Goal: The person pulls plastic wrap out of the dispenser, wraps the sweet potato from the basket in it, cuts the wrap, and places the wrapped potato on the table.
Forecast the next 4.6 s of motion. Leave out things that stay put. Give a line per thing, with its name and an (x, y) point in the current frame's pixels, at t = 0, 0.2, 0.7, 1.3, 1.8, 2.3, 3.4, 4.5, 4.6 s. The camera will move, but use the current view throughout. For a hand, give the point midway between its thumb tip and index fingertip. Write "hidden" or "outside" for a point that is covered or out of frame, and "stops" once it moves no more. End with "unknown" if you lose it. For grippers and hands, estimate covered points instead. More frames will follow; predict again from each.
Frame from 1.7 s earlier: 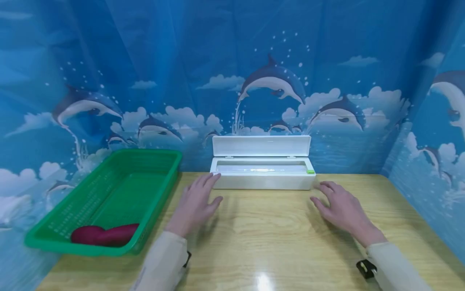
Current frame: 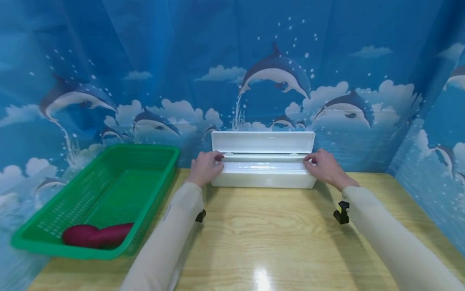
clear plastic wrap: (263, 165) (263, 164) (263, 162) (264, 159) (264, 157) (263, 155) (263, 150) stops
left hand: (223, 161) (223, 161) (220, 155) (219, 148) (218, 142) (218, 138) (215, 130) (214, 124) (214, 124)
right hand: (303, 162) (304, 160) (306, 156) (308, 150) (310, 144) (311, 138) (314, 129) (316, 122) (317, 121)

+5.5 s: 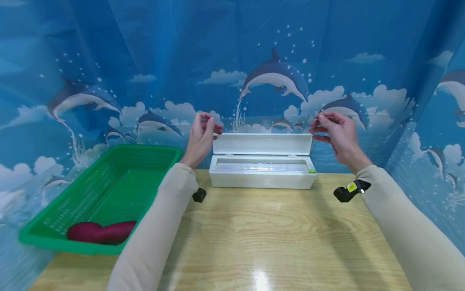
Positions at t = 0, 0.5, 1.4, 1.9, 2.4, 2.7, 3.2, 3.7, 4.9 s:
clear plastic wrap: (263, 144) (264, 141) (264, 138) (266, 146) (266, 167) (266, 178) (266, 198) (266, 210) (266, 211)
left hand: (213, 117) (212, 113) (209, 107) (207, 125) (205, 156) (207, 176) (210, 211) (227, 226) (222, 243)
right hand: (317, 116) (319, 111) (324, 105) (332, 124) (333, 160) (329, 178) (323, 214) (314, 228) (318, 238)

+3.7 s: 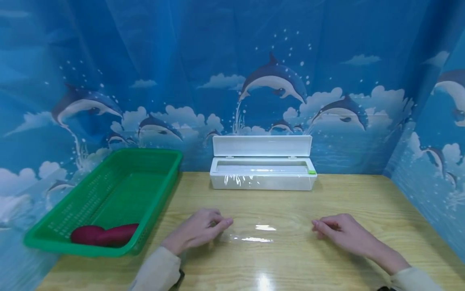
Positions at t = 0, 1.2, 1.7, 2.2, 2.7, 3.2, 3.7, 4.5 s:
left hand: (228, 227) (223, 245) (223, 243) (214, 240) (215, 234) (215, 216) (199, 201) (156, 197)
right hand: (314, 228) (318, 239) (307, 229) (309, 233) stops

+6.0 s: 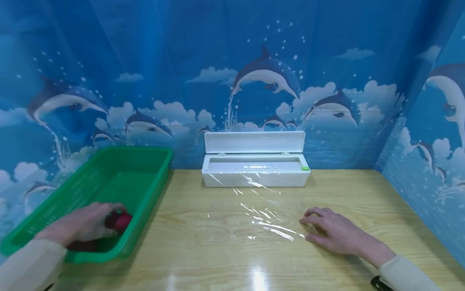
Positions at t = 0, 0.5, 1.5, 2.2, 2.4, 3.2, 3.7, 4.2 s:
purple sweet potato: (111, 222) (120, 198) (147, 184) (172, 185) (179, 185) (212, 187) (237, 194) (257, 199)
left hand: (123, 224) (128, 200) (156, 184) (178, 187) (184, 187) (217, 191) (243, 196) (263, 200)

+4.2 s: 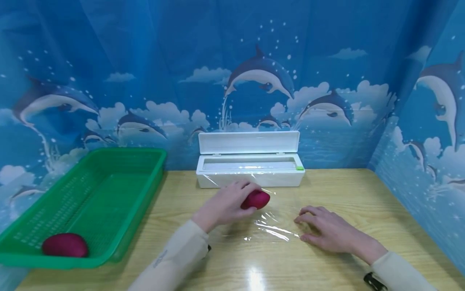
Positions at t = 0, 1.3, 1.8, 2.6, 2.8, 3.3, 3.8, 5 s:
clear plastic wrap: (254, 213) (254, 213) (254, 213) (255, 211) (255, 209) (255, 200) (252, 194) (251, 193)
left hand: (258, 200) (261, 203) (243, 216) (206, 236) (206, 228) (209, 199) (208, 184) (244, 198)
right hand: (298, 230) (309, 223) (306, 239) (307, 237) (308, 229) (306, 200) (298, 189) (261, 199)

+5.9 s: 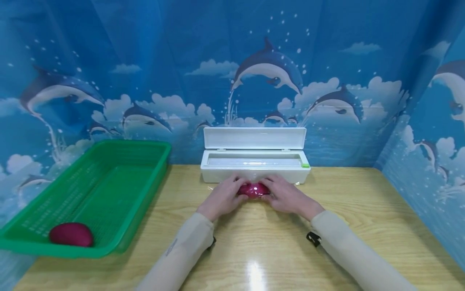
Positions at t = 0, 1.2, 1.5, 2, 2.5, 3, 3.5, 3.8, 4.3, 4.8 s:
green cutter slider: (305, 166) (305, 166) (305, 166) (305, 166) (305, 166) (305, 165) (302, 165) (300, 165) (291, 165) (288, 165)
left hand: (248, 190) (247, 190) (250, 187) (279, 167) (298, 163) (302, 165) (299, 166) (297, 166) (287, 166) (295, 166)
right hand: (259, 190) (289, 181) (306, 165) (300, 166) stops

